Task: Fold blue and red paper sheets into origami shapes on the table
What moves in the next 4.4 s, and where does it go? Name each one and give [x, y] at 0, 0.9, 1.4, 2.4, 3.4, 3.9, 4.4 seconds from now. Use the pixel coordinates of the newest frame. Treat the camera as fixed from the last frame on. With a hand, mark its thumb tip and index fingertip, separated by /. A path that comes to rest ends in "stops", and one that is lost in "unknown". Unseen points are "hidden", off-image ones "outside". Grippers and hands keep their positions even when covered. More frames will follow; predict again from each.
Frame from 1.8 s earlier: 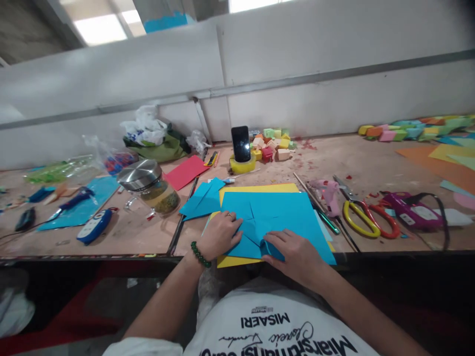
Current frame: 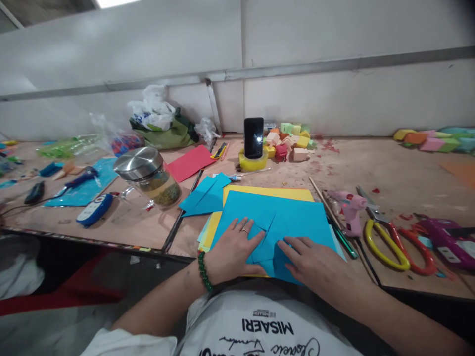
folded blue origami paper: [270, 247] [266, 241] [264, 203] [262, 202] [262, 216] [265, 223] [252, 223]
left hand: [265, 274]/[264, 233] [251, 245]/[260, 240] [253, 215]/[260, 183] [244, 210]/[252, 210] [250, 197]/[240, 211] [253, 202]/[250, 215] [252, 207]/[260, 204]
right hand: [290, 258]/[279, 248] [288, 265]/[275, 243] [287, 222]/[272, 214] [283, 215]/[269, 211] [273, 207]/[271, 193] [275, 206]/[274, 191] [274, 217]/[263, 196]

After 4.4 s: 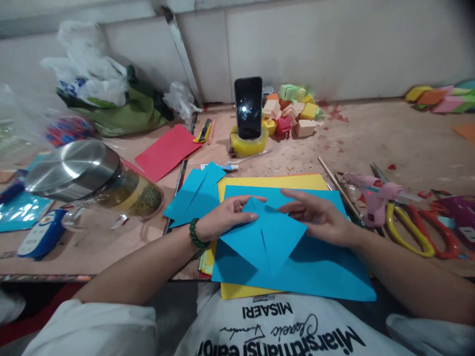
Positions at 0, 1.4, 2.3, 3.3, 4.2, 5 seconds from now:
folded blue origami paper: [265, 235] [270, 196] [266, 201] [269, 203] stops
left hand: [264, 218]/[269, 205] [262, 203]/[254, 181] [265, 204]/[237, 212] [260, 206]/[238, 214] [262, 202]/[243, 215] [258, 207]/[232, 209]
right hand: [293, 225]/[274, 197] [279, 208]/[293, 209] [281, 206]/[280, 198] [282, 206]/[280, 205] [280, 210]/[280, 203] [283, 209]/[292, 210]

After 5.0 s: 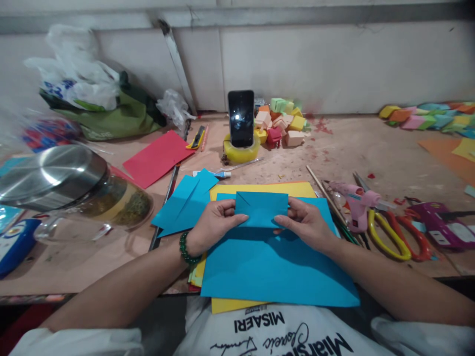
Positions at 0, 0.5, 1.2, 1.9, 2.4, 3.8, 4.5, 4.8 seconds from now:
left hand: [251, 215]/[224, 217] [252, 215]/[226, 219] [252, 214]/[231, 219] [253, 212]/[238, 218] [251, 214]/[234, 219] stops
right hand: [275, 217]/[283, 218] [274, 219]/[286, 219] [271, 221]/[293, 219] [269, 221]/[282, 219] [268, 226]/[273, 219] [272, 223]/[279, 222] [274, 219]/[295, 221] [274, 219]/[295, 220]

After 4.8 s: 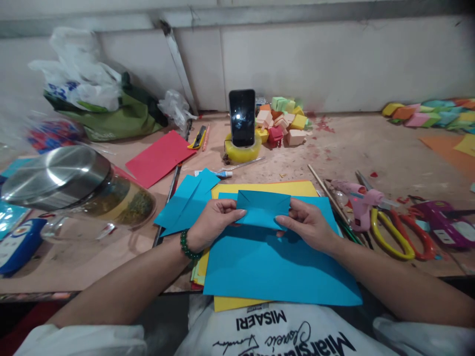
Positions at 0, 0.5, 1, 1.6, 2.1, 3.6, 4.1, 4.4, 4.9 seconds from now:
folded blue origami paper: [263, 210] [263, 216] [261, 214] [258, 218] [251, 219] [254, 218] [255, 217] [257, 225] [258, 228]
left hand: [253, 212]/[234, 217] [251, 213]/[249, 213] [249, 203]/[245, 221] [254, 219]/[235, 221] [247, 223]/[240, 225] [246, 211]/[245, 233] [247, 218]/[262, 218] [246, 224]/[259, 215] [248, 226]/[262, 215]
right hand: [276, 218]/[297, 219] [279, 222]/[269, 214] [284, 226]/[273, 224] [281, 226]/[267, 227] [277, 237]/[266, 212] [249, 223]/[251, 228] [253, 213]/[259, 214] [255, 219]/[257, 218] [255, 220]/[257, 223]

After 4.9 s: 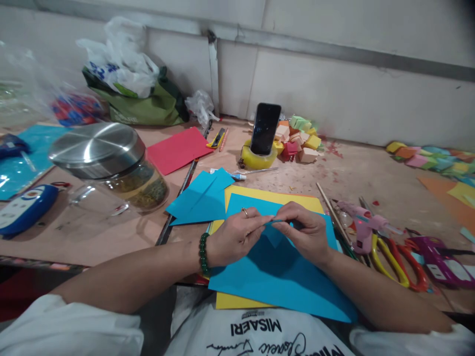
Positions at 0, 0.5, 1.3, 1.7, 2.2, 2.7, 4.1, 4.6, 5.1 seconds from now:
folded blue origami paper: [274, 230] [273, 233] [272, 234] [272, 234] [270, 226] [270, 199] [270, 199] [269, 209] [267, 227]
left hand: [264, 227]/[278, 219] [267, 224]/[277, 220] [264, 226]/[282, 222] [265, 227]/[280, 227] [261, 209]/[256, 230] [258, 194]/[248, 213] [263, 200]/[250, 222] [269, 215]/[263, 195] [282, 239]/[269, 247]
right hand: [273, 222]/[274, 226] [276, 218]/[277, 222] [274, 223]/[277, 224] [274, 224]/[277, 227] [266, 216]/[275, 224] [299, 197]/[275, 204] [309, 175]/[311, 183] [279, 203]/[282, 186] [284, 225]/[273, 215]

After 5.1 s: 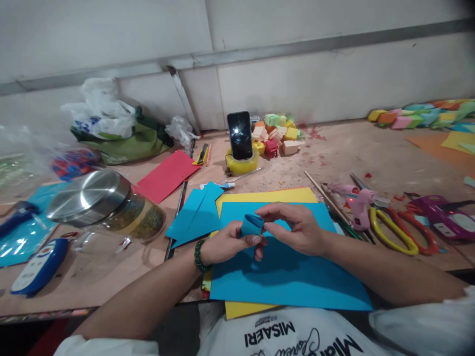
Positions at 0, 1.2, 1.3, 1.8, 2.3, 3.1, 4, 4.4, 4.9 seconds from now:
folded blue origami paper: [252, 230] [253, 242] [249, 242] [254, 237] [252, 232] [250, 249] [246, 220] [251, 232] [256, 221]
left hand: [264, 239]/[262, 248] [256, 225]/[234, 234] [255, 225]/[230, 234] [258, 223]/[242, 240] [253, 218]/[241, 238] [257, 221]/[250, 233] [230, 197]/[224, 208] [248, 207]/[243, 214] [253, 214]/[248, 224]
right hand: [266, 225]/[254, 218] [259, 218]/[266, 229] [258, 219]/[267, 228] [254, 224]/[263, 227] [252, 221]/[265, 216] [252, 229]/[260, 236] [269, 213]/[273, 216] [253, 224]/[260, 227] [253, 221]/[270, 222]

